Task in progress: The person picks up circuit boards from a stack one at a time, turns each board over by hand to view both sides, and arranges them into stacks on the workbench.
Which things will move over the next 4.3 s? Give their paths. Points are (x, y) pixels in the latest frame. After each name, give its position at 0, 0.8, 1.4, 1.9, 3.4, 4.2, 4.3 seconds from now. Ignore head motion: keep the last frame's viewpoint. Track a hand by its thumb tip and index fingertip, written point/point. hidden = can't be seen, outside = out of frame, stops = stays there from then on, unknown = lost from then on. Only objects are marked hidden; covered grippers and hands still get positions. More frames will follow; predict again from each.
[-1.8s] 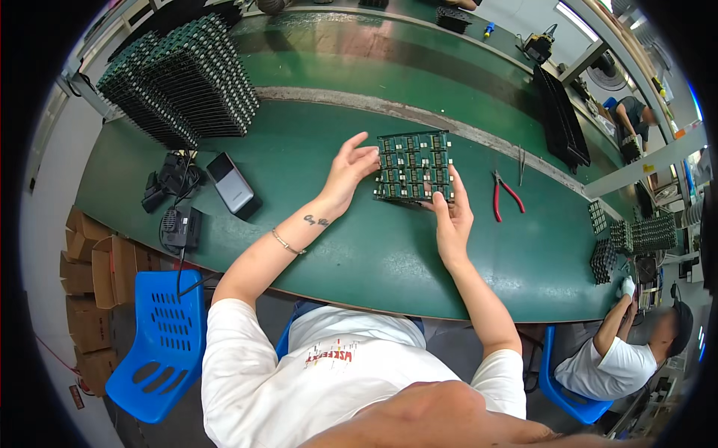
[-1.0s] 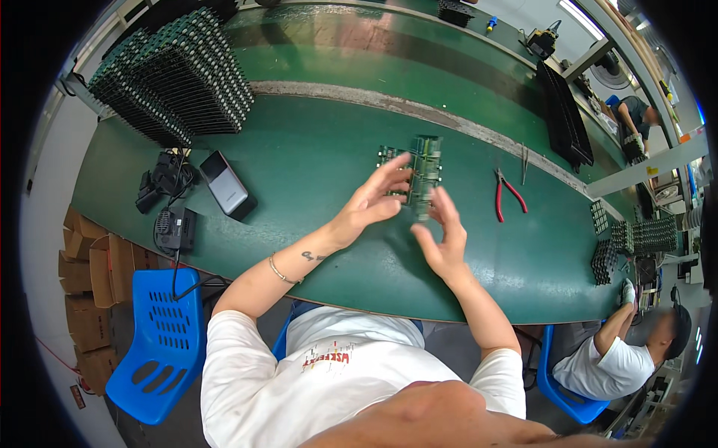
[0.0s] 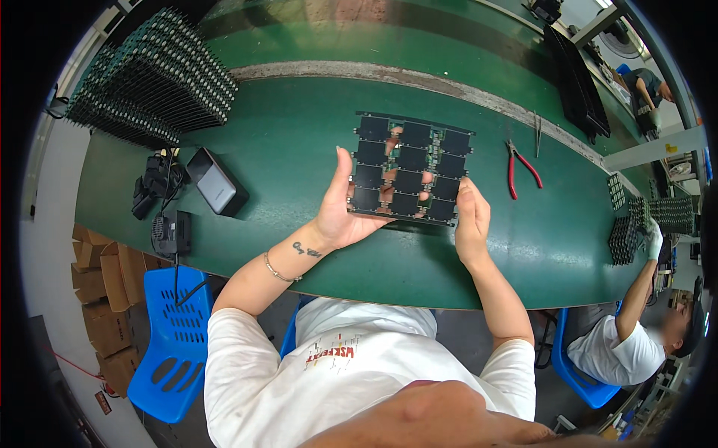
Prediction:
green circuit board panel: (409, 169) (424, 176) (412, 174) (404, 174) (152, 28) hidden hidden
green circuit board panel: (410, 143) (410, 143) (410, 143) (410, 143) (410, 143) (411, 156) (411, 158)
left hand: (336, 144)/(399, 137) (339, 153)/(410, 141) (338, 147)/(409, 143) (337, 142)/(408, 147) (169, 25)/(142, 22) (379, 184)/(395, 114) (381, 185)/(395, 114)
right hand: (462, 190)/(451, 205) (472, 199)/(449, 193) (471, 181)/(448, 189) (463, 187)/(443, 207) (468, 159)/(453, 179) (480, 151)/(462, 156) (478, 151)/(462, 153)

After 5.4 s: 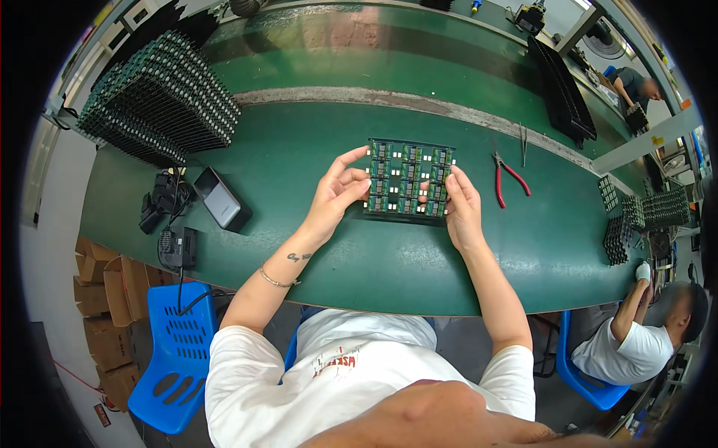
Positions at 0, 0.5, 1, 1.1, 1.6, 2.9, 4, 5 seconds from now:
green circuit board panel: (409, 180) (406, 189) (389, 211) (387, 213) (393, 210) (415, 198) (390, 184) (391, 191)
left hand: (368, 185)/(367, 151) (366, 183)/(368, 152) (362, 180)/(381, 161) (363, 181)/(382, 163) (365, 183)/(384, 166) (374, 216)/(387, 184) (378, 212)/(399, 168) (313, 169)/(384, 165)
right hand: (450, 178)/(439, 166) (453, 175)/(444, 162) (428, 223)/(440, 190) (427, 225)/(442, 192) (433, 213)/(446, 184) (462, 171)/(434, 163) (402, 236)/(404, 198) (444, 204)/(439, 218)

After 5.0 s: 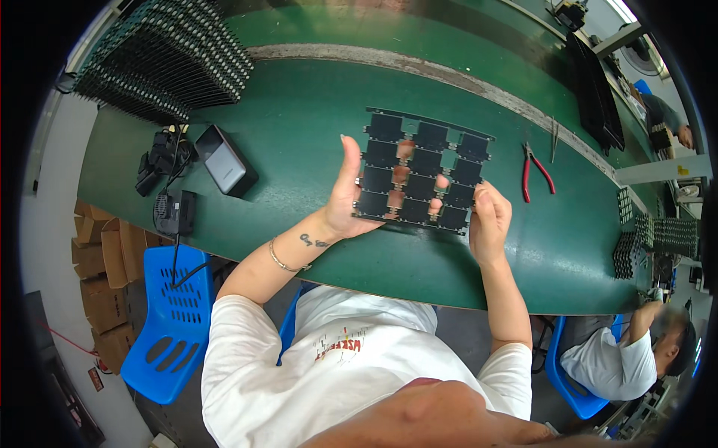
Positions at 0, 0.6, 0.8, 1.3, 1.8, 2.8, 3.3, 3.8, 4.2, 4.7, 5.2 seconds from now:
green circuit board panel: (423, 171) (433, 175) (433, 174) (428, 171) (419, 172) (384, 107) (234, 19) outside hidden hidden hidden
left hand: (335, 135)/(418, 141) (344, 140)/(433, 150) (348, 137)/(435, 147) (356, 130)/(433, 142) (362, 127)/(426, 142) (299, 81)/(376, 75) unknown
right hand: (475, 192)/(467, 206) (479, 198)/(462, 182) (483, 194)/(461, 178) (482, 179)/(460, 177) (478, 178)/(454, 181) (467, 161)/(452, 177) (464, 162)/(450, 177) (459, 162)/(445, 177) (440, 162)/(432, 173) (466, 145)/(454, 151) (470, 147)/(457, 152)

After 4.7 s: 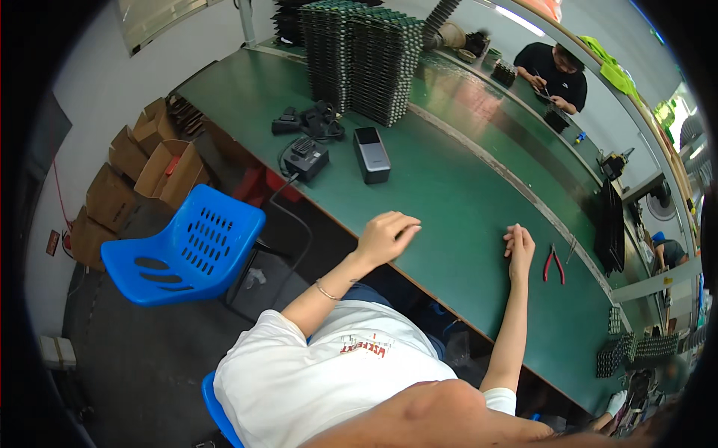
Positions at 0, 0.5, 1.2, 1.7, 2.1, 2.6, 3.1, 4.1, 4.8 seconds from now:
tall double stack of circuit boards: (361, 63) (361, 63) (361, 63) (361, 63) (354, 68) (354, 57) (352, 48) (303, 67) (269, 56)
left hand: (415, 236)/(418, 227) (423, 236)/(422, 229) (338, 121)/(345, 115) (294, 79)/(301, 95) (311, 89)/(317, 100) (309, 73)/(319, 84) (290, 68)/(309, 73) (255, 59)/(270, 66) (260, 62)/(253, 54)
right hand: (518, 226)/(508, 230) (519, 230)/(509, 232) (471, 190)/(465, 186) (420, 115)/(411, 126) (412, 111)/(401, 122) (409, 95)/(399, 101) (405, 85)/(386, 86) (359, 109)/(351, 119) (322, 84)/(323, 99)

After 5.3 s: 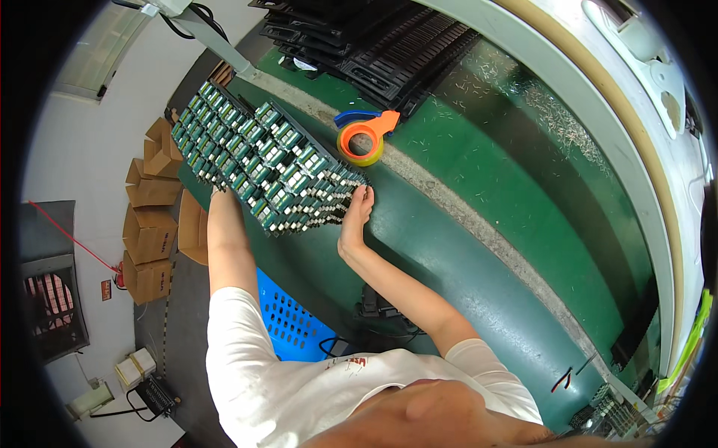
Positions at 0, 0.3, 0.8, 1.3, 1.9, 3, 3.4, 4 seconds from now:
tall double stack of circuit boards: (267, 164) (254, 169) (291, 167) stops
short stack of circuit boards: hidden hidden (584, 410) (584, 410) (584, 410) (588, 406) (555, 386) (557, 345)
left hand: (254, 148)/(238, 131) (233, 177)/(228, 163) (151, 225)/(147, 221) (568, 390)/(586, 382) (498, 410)/(518, 394) (508, 406)/(524, 392) (540, 406)/(552, 382) (545, 366)/(565, 376)
right hand: (365, 194)/(370, 194) (345, 206)/(347, 202) (492, 323)/(487, 313) (555, 405)/(557, 399) (585, 423)/(578, 417) (585, 417)/(590, 407) (550, 411)/(558, 396) (566, 375)/(553, 360)

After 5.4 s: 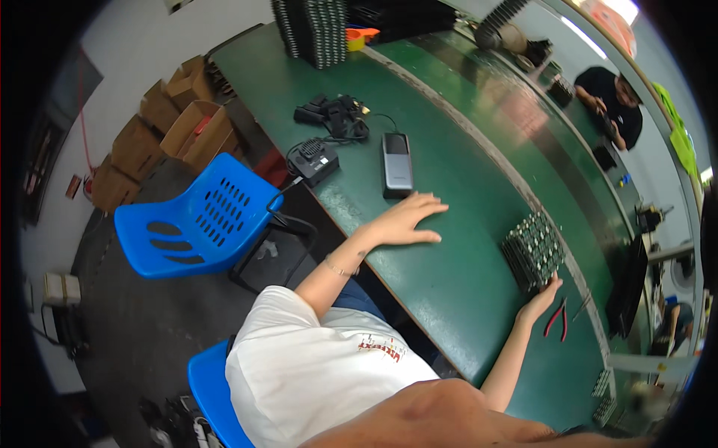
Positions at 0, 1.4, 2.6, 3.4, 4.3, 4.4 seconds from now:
short stack of circuit boards: (533, 252) (533, 251) (537, 257) (547, 258) stops
silver and black power bank: (396, 166) (378, 164) (374, 171) stops
green circuit board panel: (538, 246) (534, 245) (531, 251) (535, 259) (520, 279) (508, 281)
left hand: (434, 238)/(444, 208) (359, 177)/(372, 147) (529, 229)/(527, 205) (499, 269)/(545, 224) (500, 261)/(519, 239) (498, 252)/(516, 240)
right hand: (561, 281)/(550, 266) (556, 287)/(546, 273) (554, 286)/(543, 268) (557, 293)/(563, 279) (548, 302)/(548, 285) (538, 310)/(538, 291)

